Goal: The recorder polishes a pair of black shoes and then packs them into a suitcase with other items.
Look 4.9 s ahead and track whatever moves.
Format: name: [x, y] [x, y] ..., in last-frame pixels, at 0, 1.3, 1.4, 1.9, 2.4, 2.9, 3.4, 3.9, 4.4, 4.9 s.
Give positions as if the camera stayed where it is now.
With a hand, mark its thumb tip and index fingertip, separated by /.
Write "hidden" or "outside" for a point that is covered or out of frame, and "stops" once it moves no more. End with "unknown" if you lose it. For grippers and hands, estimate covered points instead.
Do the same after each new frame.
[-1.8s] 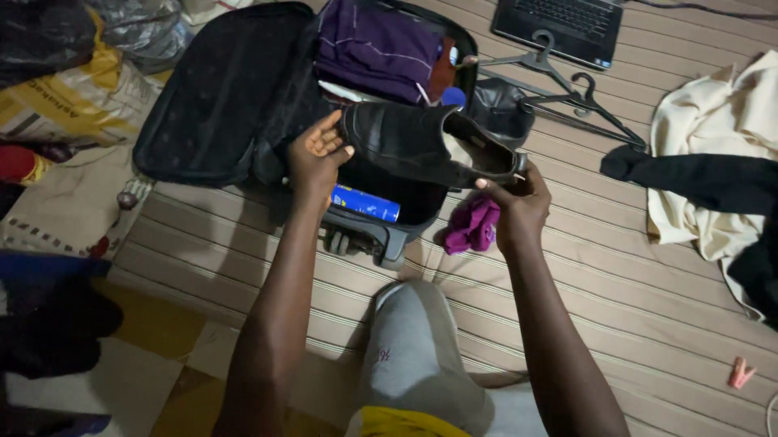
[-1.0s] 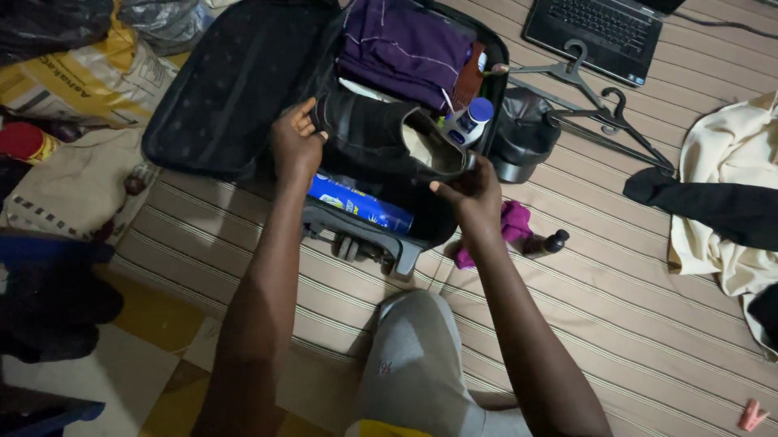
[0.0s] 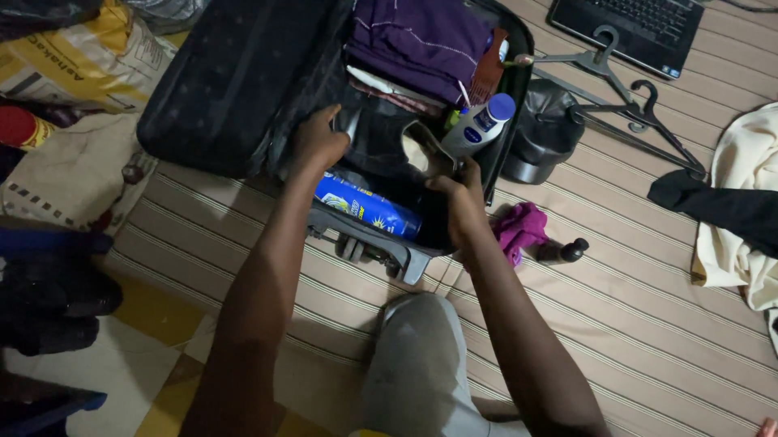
blue spray can: [365, 206] [365, 206] [365, 206] [365, 206] [363, 194] [366, 195] [370, 183] [401, 171] [431, 178] [440, 176]
left hand: [338, 139]/[336, 105] [354, 143]/[343, 120] [353, 146]/[345, 132] [349, 141]/[342, 131] [336, 177]/[332, 172] [330, 194]/[330, 172] [346, 190]/[361, 156] [406, 185]/[411, 118] [397, 148]/[402, 113] [404, 150]/[402, 110]
right hand: [434, 183]/[458, 152] [425, 174]/[422, 167] [425, 172]/[421, 166] [432, 170]/[453, 150] [402, 210]/[409, 205] [393, 221]/[402, 201] [393, 221]/[398, 189] [371, 189]/[412, 123] [417, 176]/[433, 165] [476, 132]/[490, 124]

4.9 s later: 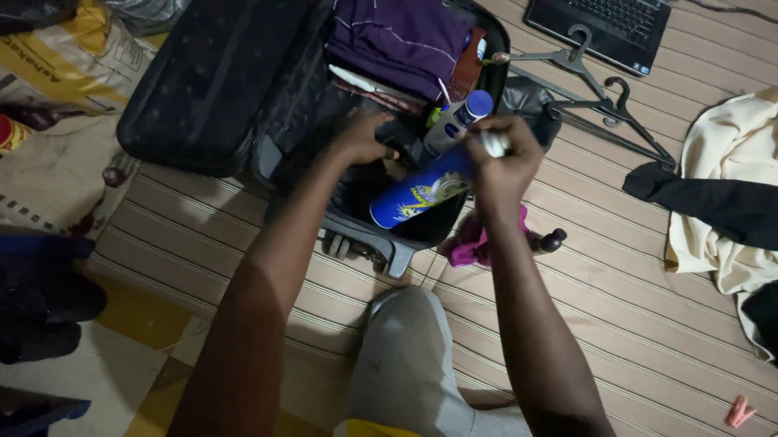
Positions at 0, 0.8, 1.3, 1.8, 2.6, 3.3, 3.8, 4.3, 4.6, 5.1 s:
black leather shoe: [374, 161] [370, 162] [371, 166] [357, 200] [353, 205] stops
blue spray can: [432, 185] [448, 67] [453, 68] [453, 88] [447, 108] [449, 137] [440, 127] [433, 94] [431, 89] [420, 85]
left hand: [393, 157]/[390, 116] [389, 171]/[390, 134] [379, 149]/[381, 145] [370, 187]/[374, 182] [375, 178]/[372, 170] [432, 177]/[420, 127] [429, 163]/[416, 119] [425, 133]/[407, 91] [426, 130]/[398, 76] [426, 124]/[391, 72]
right hand: [466, 139]/[479, 131] [544, 49]/[536, 61] [552, 61]/[536, 72] [546, 77]/[538, 84] [541, 79]/[539, 92] [459, 110]/[480, 111] [432, 129]/[455, 91] [446, 131]/[471, 72] [455, 128]/[481, 75] [455, 133]/[481, 81]

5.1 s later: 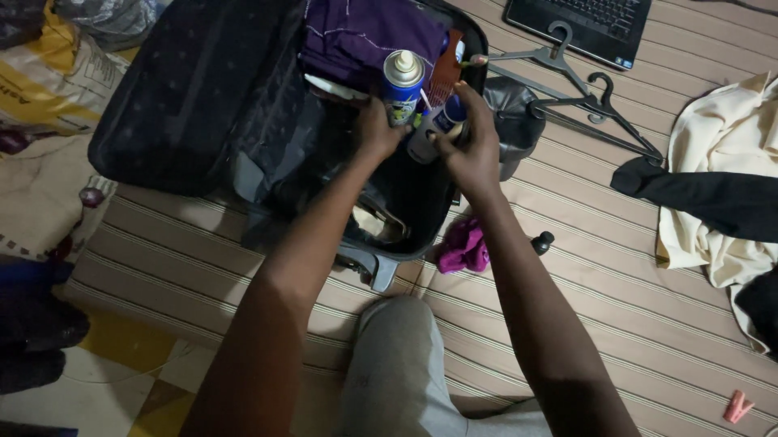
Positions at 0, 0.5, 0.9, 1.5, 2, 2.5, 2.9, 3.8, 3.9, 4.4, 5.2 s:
blue spray can: [401, 90] [412, 105] [415, 105] [416, 111] [375, 185] stops
left hand: [410, 129]/[371, 77] [395, 137]/[385, 90] [398, 142]/[386, 90] [409, 141]/[389, 97] [439, 181]/[421, 140] [496, 257]/[487, 201] [553, 324]/[555, 263] outside/[673, 404] outside/[691, 421] outside outside
right hand: [435, 140]/[459, 86] [439, 143]/[467, 89] [445, 146]/[474, 93] [448, 158]/[481, 101] [454, 185]/[493, 130] [507, 260]/[555, 207] [580, 336]/[644, 293] outside outside outside outside

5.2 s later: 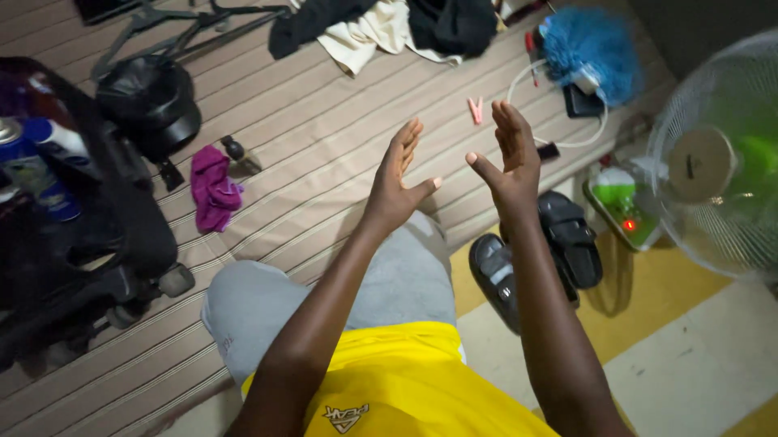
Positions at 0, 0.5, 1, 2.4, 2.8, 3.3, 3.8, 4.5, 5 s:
black leather shoe: [557, 269] [557, 269] [557, 269] [548, 251] [548, 251] [548, 256] [574, 262] [587, 215] [588, 192]
left hand: [439, 183]/[413, 119] [483, 195]/[463, 127] [508, 207]/[496, 140] [510, 234]/[487, 180] [510, 233]/[487, 181] [509, 214]/[483, 179] [517, 210]/[494, 168] [539, 254]/[555, 160] [542, 246]/[541, 165]
right hand: [466, 158]/[504, 102] [517, 176]/[559, 130] [551, 198]/[598, 161] [554, 262]/[572, 253] [551, 259]/[566, 253] [558, 256]/[557, 262] [586, 260]/[587, 256] [591, 220]/[617, 193] [625, 188]/[642, 171]

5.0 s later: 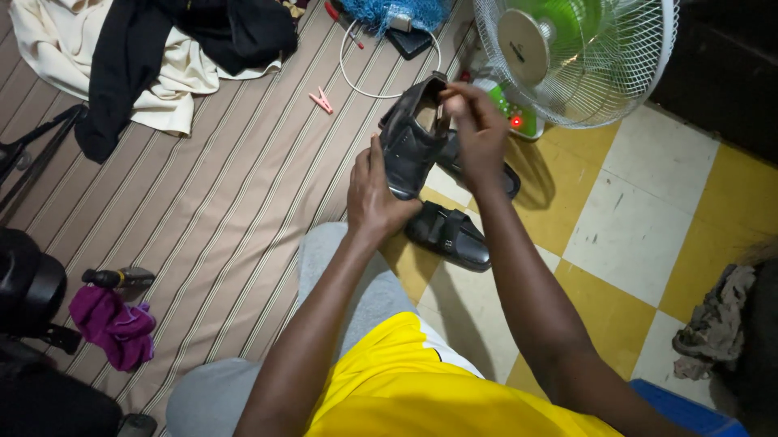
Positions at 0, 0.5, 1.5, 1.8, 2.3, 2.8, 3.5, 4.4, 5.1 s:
black leather shoe: [413, 136] [409, 138] [393, 135] [389, 134] [388, 134] [384, 133] [374, 134] [354, 135] [355, 135]
white and green electric fan: [569, 39] [570, 37] [569, 34] [569, 32] [569, 34] [567, 33] [566, 31] [560, 27] [559, 25]
left hand: [415, 200]/[369, 132] [410, 203]/[363, 133] [399, 200]/[344, 132] [397, 199]/[341, 132] [394, 197]/[338, 130] [392, 196]/[334, 131] [383, 195]/[325, 132] [367, 197]/[306, 137] [368, 197]/[305, 137]
right hand: [445, 113]/[448, 91] [480, 115]/[514, 60] [482, 118]/[513, 67] [478, 115]/[506, 61] [472, 108]/[502, 51] [475, 111]/[506, 54] [457, 108]/[481, 56] [469, 98]/[497, 40] [469, 105]/[500, 48]

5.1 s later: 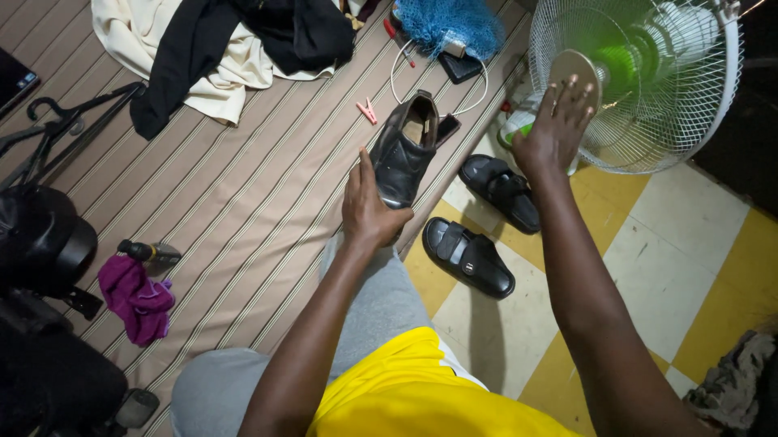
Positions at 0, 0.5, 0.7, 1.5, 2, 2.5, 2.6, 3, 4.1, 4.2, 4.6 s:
black leather shoe: [405, 149] [406, 149] [406, 150] [404, 150] [376, 153] [314, 165] [302, 167] [257, 188] [12, 306] outside outside
white and green electric fan: [628, 69] [629, 69] [632, 72] [630, 69] [589, 86] [589, 86] [589, 86] [589, 86] hidden hidden hidden
left hand: [408, 212]/[357, 144] [409, 213]/[358, 146] [408, 212]/[359, 146] [406, 212]/[356, 147] [383, 215]/[326, 153] [332, 219]/[270, 166] [318, 220]/[257, 170] [271, 249]/[208, 190] [13, 384]/outside outside outside
right hand: [517, 133]/[558, 82] [531, 140]/[563, 92] [544, 122]/[576, 80] [570, 106]/[618, 51] [443, 132]/[468, 79] [321, 177]/[325, 132] [307, 181]/[310, 143] [259, 207]/[268, 178] [90, 267]/[65, 266] [67, 277]/[36, 278] outside

